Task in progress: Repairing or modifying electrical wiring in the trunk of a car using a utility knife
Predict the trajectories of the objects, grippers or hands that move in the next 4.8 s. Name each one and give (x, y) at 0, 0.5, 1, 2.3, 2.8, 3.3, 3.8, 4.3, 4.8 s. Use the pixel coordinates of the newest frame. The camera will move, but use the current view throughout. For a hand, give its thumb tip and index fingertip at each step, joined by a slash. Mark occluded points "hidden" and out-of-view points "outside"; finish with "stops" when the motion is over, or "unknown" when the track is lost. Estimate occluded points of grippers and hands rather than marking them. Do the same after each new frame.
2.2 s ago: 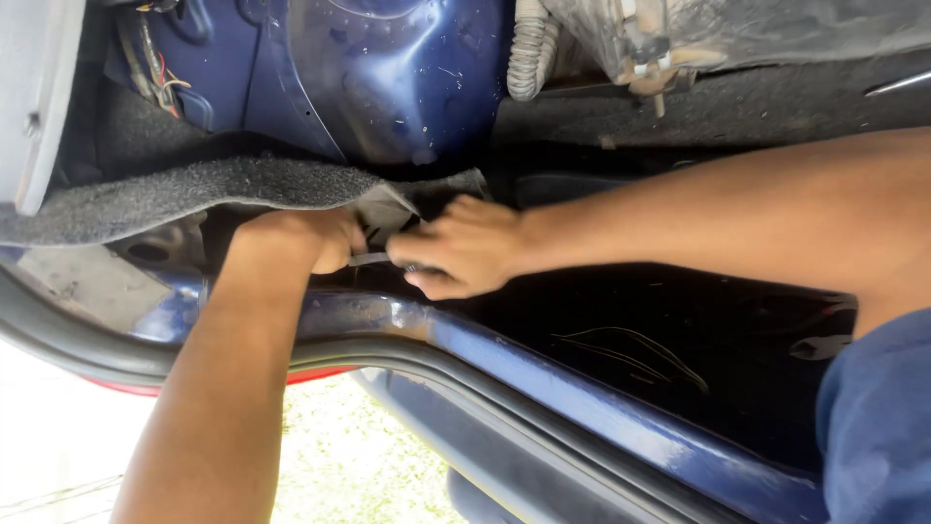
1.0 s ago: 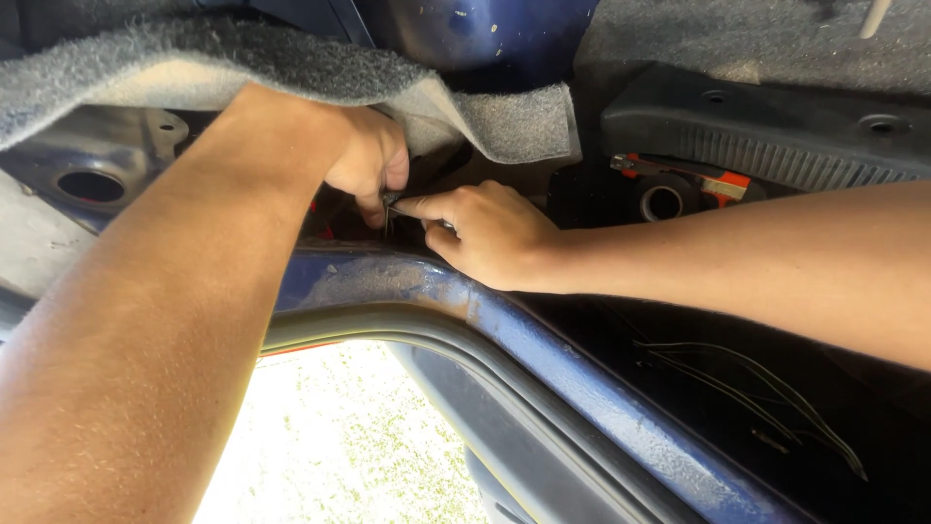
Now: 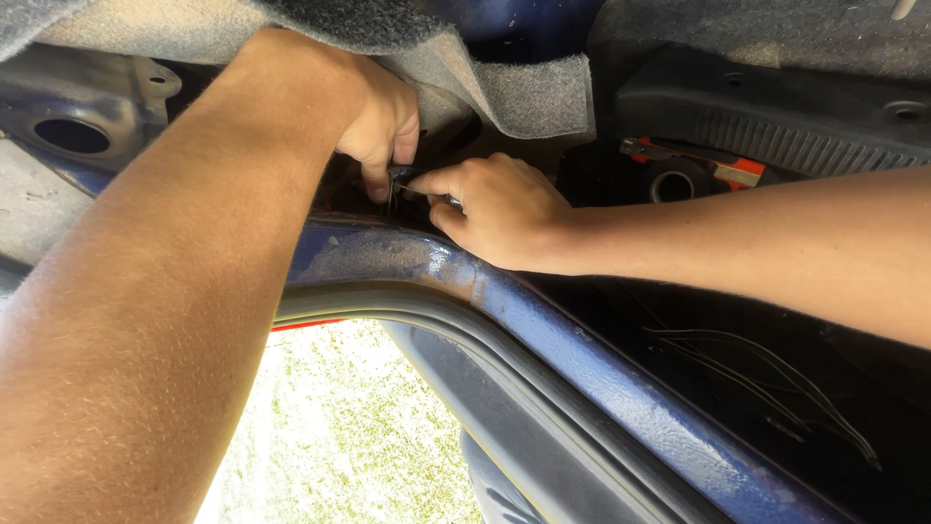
test light probe: (433, 198) (422, 195) (435, 184) (412, 184) (429, 204) (402, 202) (400, 203) hidden hidden
black taped wiring harness: (397, 175) (396, 176) hidden (396, 195) (386, 202) (383, 198) stops
left hand: (376, 201)/(399, 162) (373, 211)/(404, 168) (453, 200)/(392, 183) (391, 211)/(376, 201) (393, 208)/(367, 204) (364, 216)/(368, 232) (366, 210)/(374, 214) stops
right hand: (434, 205)/(414, 198) (430, 201)/(401, 195) (417, 181)/(404, 187) (422, 185)/(409, 194) (454, 205)/(435, 222) (422, 213)/(386, 197) stops

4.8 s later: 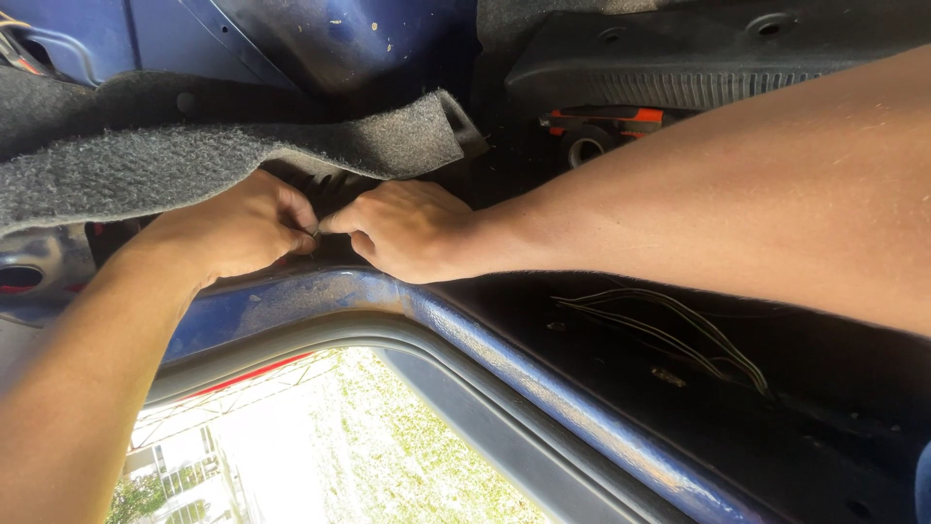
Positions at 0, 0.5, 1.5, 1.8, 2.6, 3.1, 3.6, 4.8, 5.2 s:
test light probe: hidden hidden hidden hidden (321, 224) hidden hidden (375, 198) (370, 198)
black taped wiring harness: (317, 236) (318, 235) (316, 234) (316, 233) (311, 223) (309, 225) (307, 222) (337, 219) (337, 218)
left hand: (312, 245)/(318, 254) (316, 250)/(319, 252) (313, 248)/(316, 257) (312, 245)/(315, 255) (281, 241)/(286, 247) (281, 236)/(273, 242) (270, 236)/(271, 243) (284, 243)/(283, 239) (322, 235)/(290, 214)
right hand: (354, 234)/(316, 234) (354, 236)/(331, 247) (350, 233)/(337, 250) (350, 234)/(339, 250) (344, 230)/(341, 229) (347, 218)/(335, 230) (324, 223)/(326, 239) (381, 226)/(368, 198) (351, 226)/(357, 212)

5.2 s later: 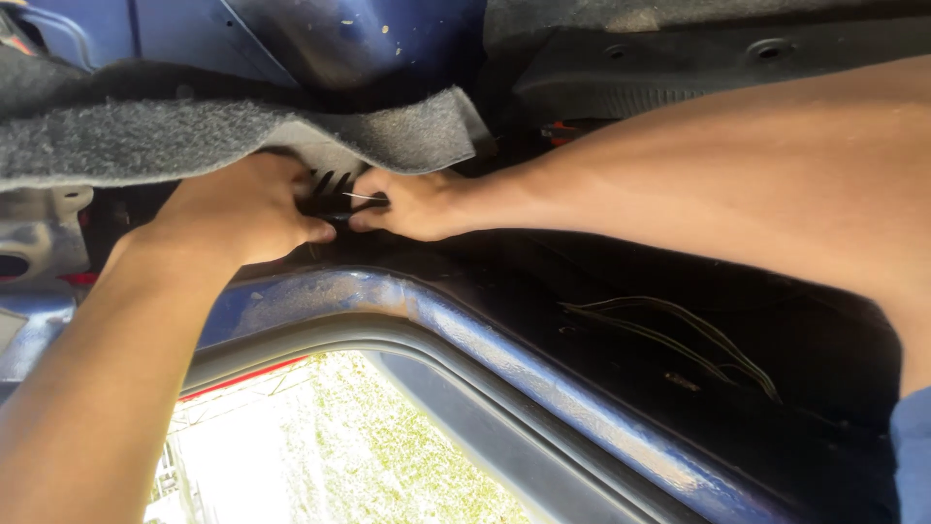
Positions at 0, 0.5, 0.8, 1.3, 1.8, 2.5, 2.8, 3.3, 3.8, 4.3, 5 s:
test light probe: (370, 198) (372, 197) (371, 198) (371, 200) (370, 199) (539, 231) (590, 120) stops
orange and black utility knife: (567, 131) (567, 131) (567, 131) (567, 131) (567, 131) (567, 131) (567, 131) (559, 106) hidden hidden (392, 196)
left hand: (327, 231)/(293, 210) (318, 237)/(329, 228) (313, 214)/(334, 232) (330, 226)/(333, 233) (327, 212)/(318, 212) (368, 261)/(404, 252) unknown
right hand: (352, 225)/(357, 212) (372, 240)/(378, 215) (366, 237)/(375, 215) (364, 239)/(371, 216) (364, 233)/(367, 216) (425, 216)/(450, 215) (505, 171)/(569, 141) (588, 118)/(596, 114) (602, 126)/(585, 103) (698, 145)/(649, 172) (445, 192)/(403, 179)

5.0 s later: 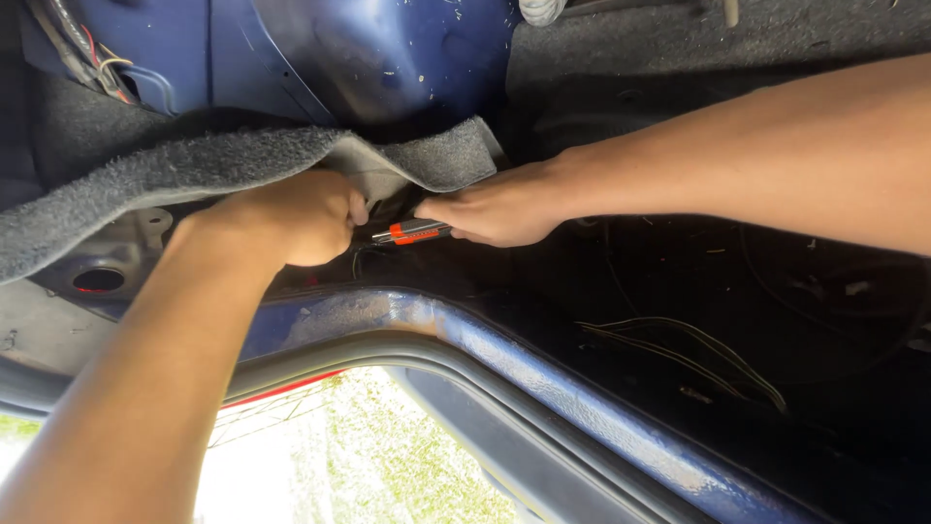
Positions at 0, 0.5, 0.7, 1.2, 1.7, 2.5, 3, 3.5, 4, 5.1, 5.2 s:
orange and black utility knife: (413, 231) (404, 229) (398, 230) (383, 234) (367, 238) hidden hidden (417, 227) (388, 227) stops
left hand: (343, 223)/(337, 214) (353, 266)/(369, 249) (351, 263)/(368, 250) (338, 263)/(346, 266) (336, 245)/(348, 261) (344, 243)/(356, 263) (359, 258)/(364, 263) (360, 244)/(361, 254) (347, 238)/(342, 242) (358, 235)/(358, 240) (358, 236)/(354, 242)
right hand: (458, 228)/(421, 216) (431, 239)/(420, 219) (436, 231)/(391, 215) (404, 236)/(355, 240) (389, 237)/(356, 256) (405, 229)/(381, 249) (426, 225)/(413, 244) (416, 258)/(417, 239) (377, 256)/(389, 247) (380, 249)/(396, 244) (381, 249)/(394, 245)

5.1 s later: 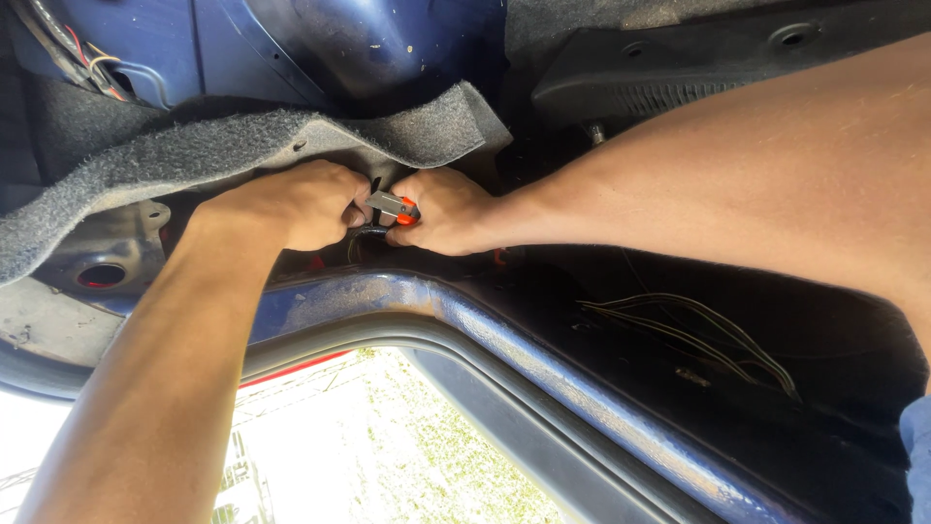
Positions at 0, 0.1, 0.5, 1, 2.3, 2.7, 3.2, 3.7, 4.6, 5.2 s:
orange and black utility knife: (397, 208) (399, 208) (401, 208) (396, 200) (399, 199) (402, 198) (423, 209) (447, 197) (490, 176) (488, 173)
left hand: (362, 219)/(364, 223) (362, 220)/(360, 226) (362, 219)/(364, 220) (353, 237)/(361, 237) (363, 229)/(379, 219) (377, 239)/(390, 230) (357, 251)/(361, 240) (357, 246)/(370, 236) (347, 261)/(347, 249) (349, 262)/(350, 248)
right hand: (387, 232)/(404, 225) (389, 231)/(403, 226) (386, 232)/(398, 228) (389, 222)/(407, 218) (391, 235)/(400, 214) (393, 229)/(410, 219) (402, 215)/(411, 209) (394, 226)/(423, 223) (388, 226)/(369, 228) (392, 223)/(372, 227)

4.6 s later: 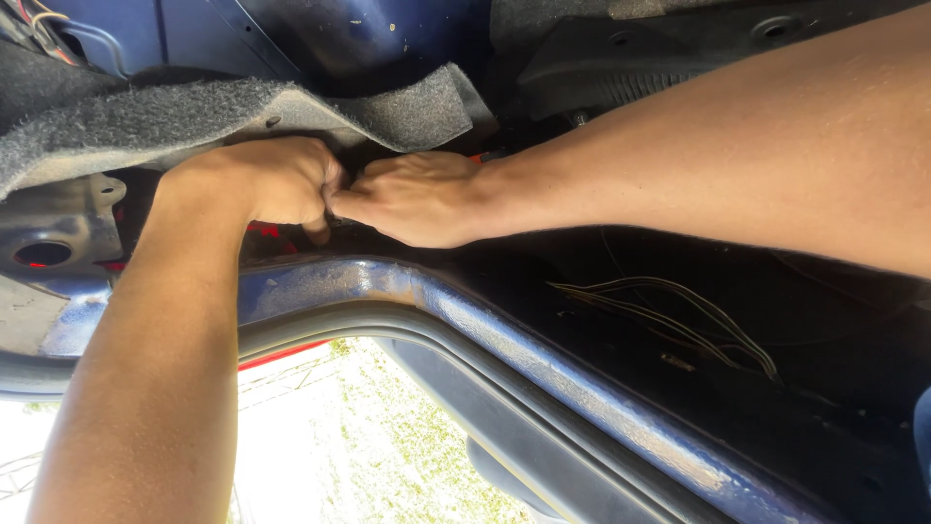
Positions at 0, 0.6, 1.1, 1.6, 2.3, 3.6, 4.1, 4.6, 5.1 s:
orange and black utility knife: (474, 160) (472, 157) (483, 161) (443, 180) (392, 204) (391, 206) (391, 197) (391, 191) (393, 187)
black taped wiring harness: (337, 218) (341, 219) (355, 218) (364, 223) (365, 216) (372, 219) (364, 210) (376, 209) (372, 209)
left hand: (324, 246)/(325, 234) (327, 247)/(327, 233) (310, 240)/(345, 223) (320, 237)/(348, 226) (350, 201)/(355, 214) (350, 207)/(339, 210) (342, 208)/(354, 204) (347, 197)/(345, 207) (352, 210)/(354, 207)
right hand: (368, 209)/(348, 212) (372, 207)/(351, 211) (385, 214)/(368, 216) (431, 219)/(426, 215) (381, 225)/(395, 220) (390, 227)/(396, 215) (382, 214)/(381, 201) (381, 212)/(379, 188) (387, 214)/(380, 195)

